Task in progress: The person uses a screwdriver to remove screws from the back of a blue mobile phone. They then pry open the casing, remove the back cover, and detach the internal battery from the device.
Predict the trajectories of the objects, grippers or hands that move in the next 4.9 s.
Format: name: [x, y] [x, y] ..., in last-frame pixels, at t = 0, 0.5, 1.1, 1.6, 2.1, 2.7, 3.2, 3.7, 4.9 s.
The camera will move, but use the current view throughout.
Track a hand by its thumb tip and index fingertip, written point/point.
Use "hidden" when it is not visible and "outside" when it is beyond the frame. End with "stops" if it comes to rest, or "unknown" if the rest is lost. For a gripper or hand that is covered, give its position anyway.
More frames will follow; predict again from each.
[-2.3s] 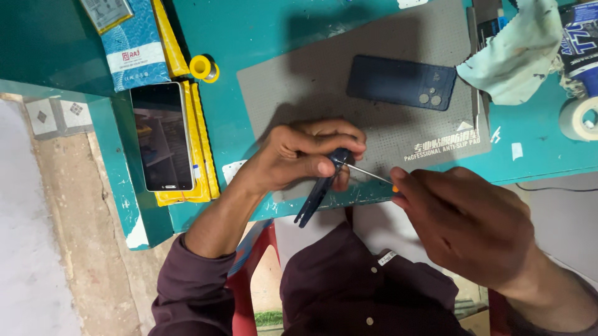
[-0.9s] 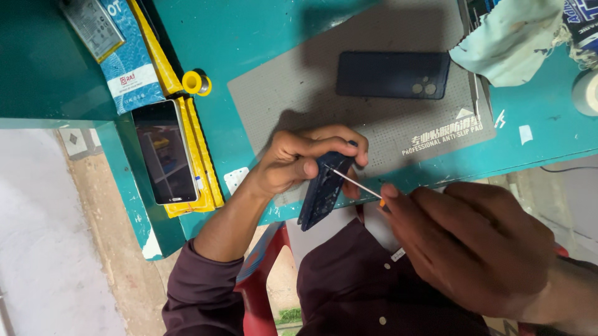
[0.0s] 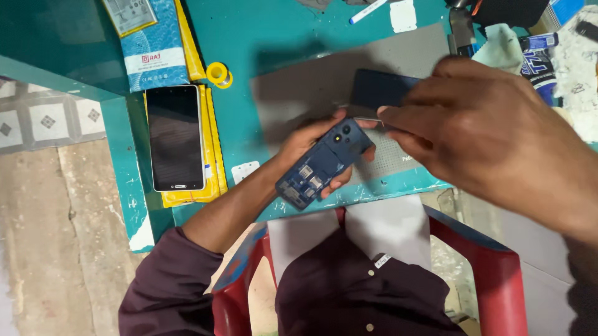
blue keypad mobile phone: [323, 163] [320, 162] [320, 157] [324, 158] [322, 163] [323, 165] [325, 168] [331, 139] [349, 148]
black and orange screwdriver: [381, 121] [375, 120] [357, 120] [365, 161] [390, 181] [390, 191] [398, 202] [396, 119] [378, 135]
left hand: [334, 109]/[377, 120] [329, 106]/[375, 111] [323, 100]/[370, 101] [325, 109]/[371, 103] [323, 118]/[375, 111] [325, 122]/[374, 115] [328, 129]/[376, 119] [313, 102]/[340, 74] [350, 156]/[343, 84]
right hand: [401, 143]/[395, 118] [398, 136]/[400, 93] [402, 128]/[368, 88] [400, 176]/[376, 129] [411, 197]/[454, 163] [396, 222]/[413, 206] [413, 224]/[455, 205] [416, 127]/[436, 105] [363, 174]/[358, 115]

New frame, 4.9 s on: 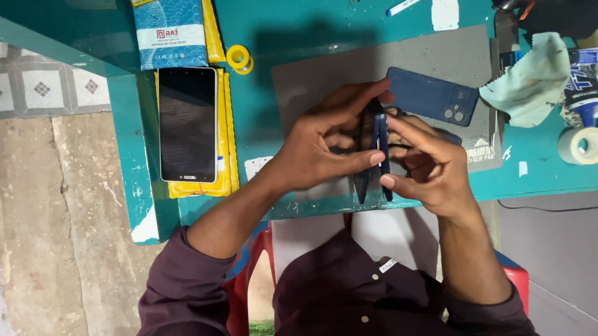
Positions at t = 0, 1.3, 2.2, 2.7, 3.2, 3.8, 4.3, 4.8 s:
blue keypad mobile phone: [376, 151] [375, 142] [385, 152] [391, 162] [393, 168] [400, 168] [394, 167] [379, 160]
left hand: [379, 160]/[385, 83] [380, 154]/[381, 96] [384, 161]/[390, 118] [391, 169]/[393, 127] [396, 183]/[399, 138] [398, 179]/[401, 155] [395, 170]/[395, 157] [374, 160]/[382, 142]
right hand: [382, 180]/[388, 119] [397, 150]/[410, 134] [416, 164]/[422, 151] [422, 183]/[427, 172] [421, 163]/[420, 149] [432, 179]/[435, 162] [427, 181]/[425, 175] [409, 164]/[412, 155]

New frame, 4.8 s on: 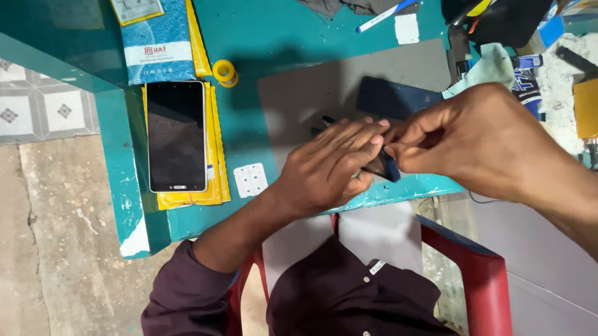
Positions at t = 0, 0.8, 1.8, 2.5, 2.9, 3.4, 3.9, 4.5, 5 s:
blue keypad mobile phone: [372, 157] [367, 149] [364, 137] [359, 131] [360, 131] [376, 144] [374, 144] [369, 130] [372, 133]
left hand: [367, 158]/[374, 139] [362, 162]/[367, 133] [366, 151]/[380, 135] [362, 151]/[365, 123] [356, 147]/[360, 116] [365, 161]/[376, 120] [356, 162]/[381, 122] [352, 155]/[380, 111] [363, 165]/[378, 120]
right hand: [399, 157]/[401, 150] [385, 136]/[387, 140] [404, 151]/[400, 143] [389, 149]/[390, 127] [385, 152]/[384, 122] [383, 164]/[382, 112] [371, 157]/[392, 114] [361, 147]/[400, 104] [378, 150]/[401, 100]

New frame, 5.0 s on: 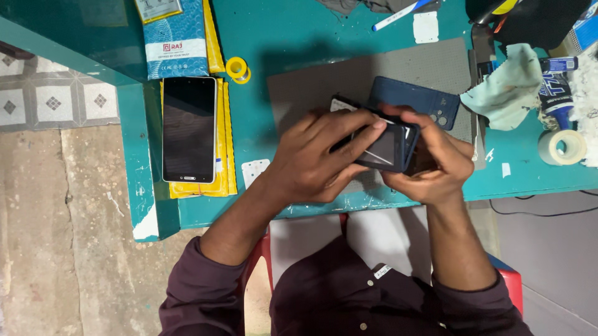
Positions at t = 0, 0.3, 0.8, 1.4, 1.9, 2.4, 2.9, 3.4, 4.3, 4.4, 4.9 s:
blue keypad mobile phone: [376, 138] [379, 149] [382, 149] [403, 140] [396, 141] [385, 119] [387, 112] [373, 114] [384, 116] [379, 120] [368, 125]
left hand: [366, 170]/[380, 124] [364, 162]/[387, 127] [370, 180]/[383, 127] [369, 176]/[358, 114] [377, 180]/[354, 119] [382, 173]/[356, 134] [372, 180]/[360, 132] [360, 148]/[353, 117] [369, 187]/[368, 128] [357, 152]/[359, 106] [343, 118]/[352, 108]
right hand: [381, 156]/[405, 107] [376, 162]/[398, 114] [381, 170]/[407, 114] [432, 163]/[441, 94] [399, 164]/[427, 82] [380, 146]/[375, 132] [386, 141]/[382, 100] [389, 138]/[378, 126] [387, 143]/[384, 99] [389, 151]/[382, 107] [377, 152]/[372, 106]

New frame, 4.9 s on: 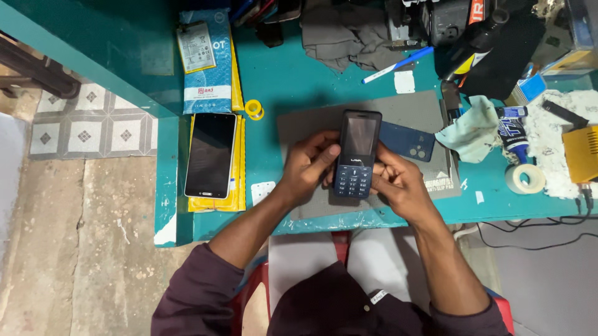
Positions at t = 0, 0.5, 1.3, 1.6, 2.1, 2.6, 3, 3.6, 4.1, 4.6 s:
blue keypad mobile phone: [357, 154] [354, 150] [352, 145] [355, 146] [345, 141] [351, 151] [355, 153] [358, 156] [359, 159] [359, 167]
left hand: [336, 147]/[344, 141] [337, 147]/[341, 136] [335, 147]/[334, 136] [343, 155]/[340, 140] [338, 151]/[337, 134] [337, 160]/[333, 141] [343, 162]/[339, 150] [345, 161]/[341, 148] [345, 164]/[352, 158] [358, 180]/[359, 166]
right hand: [366, 177]/[360, 139] [366, 171]/[359, 146] [362, 167]/[361, 155] [368, 165]/[366, 150] [366, 165]/[365, 153] [382, 156]/[379, 140] [367, 161]/[375, 148] [365, 166]/[379, 151] [360, 169]/[370, 159] [362, 175]/[374, 163]

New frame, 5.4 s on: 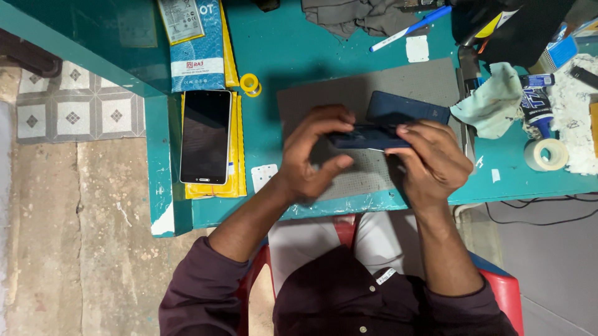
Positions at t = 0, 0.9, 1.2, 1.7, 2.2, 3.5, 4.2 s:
blue keypad mobile phone: [370, 137] [372, 136] [374, 137] [375, 139] [376, 145] [361, 128] [316, 112]
black and orange screwdriver: [385, 151] [385, 151] [385, 151] [385, 151] [385, 151] [385, 151] [445, 135]
left hand: [348, 160]/[344, 130] [353, 144]/[349, 133] [373, 152]/[371, 136] [363, 148]/[360, 143] [355, 146]/[357, 139] [352, 153]/[356, 106] [314, 122]/[283, 88]
right hand: [387, 143]/[402, 130] [385, 143]/[403, 131] [378, 146]/[390, 140] [385, 146]/[395, 139] [379, 159]/[393, 139] [390, 138]/[400, 115] [457, 146]/[461, 139]

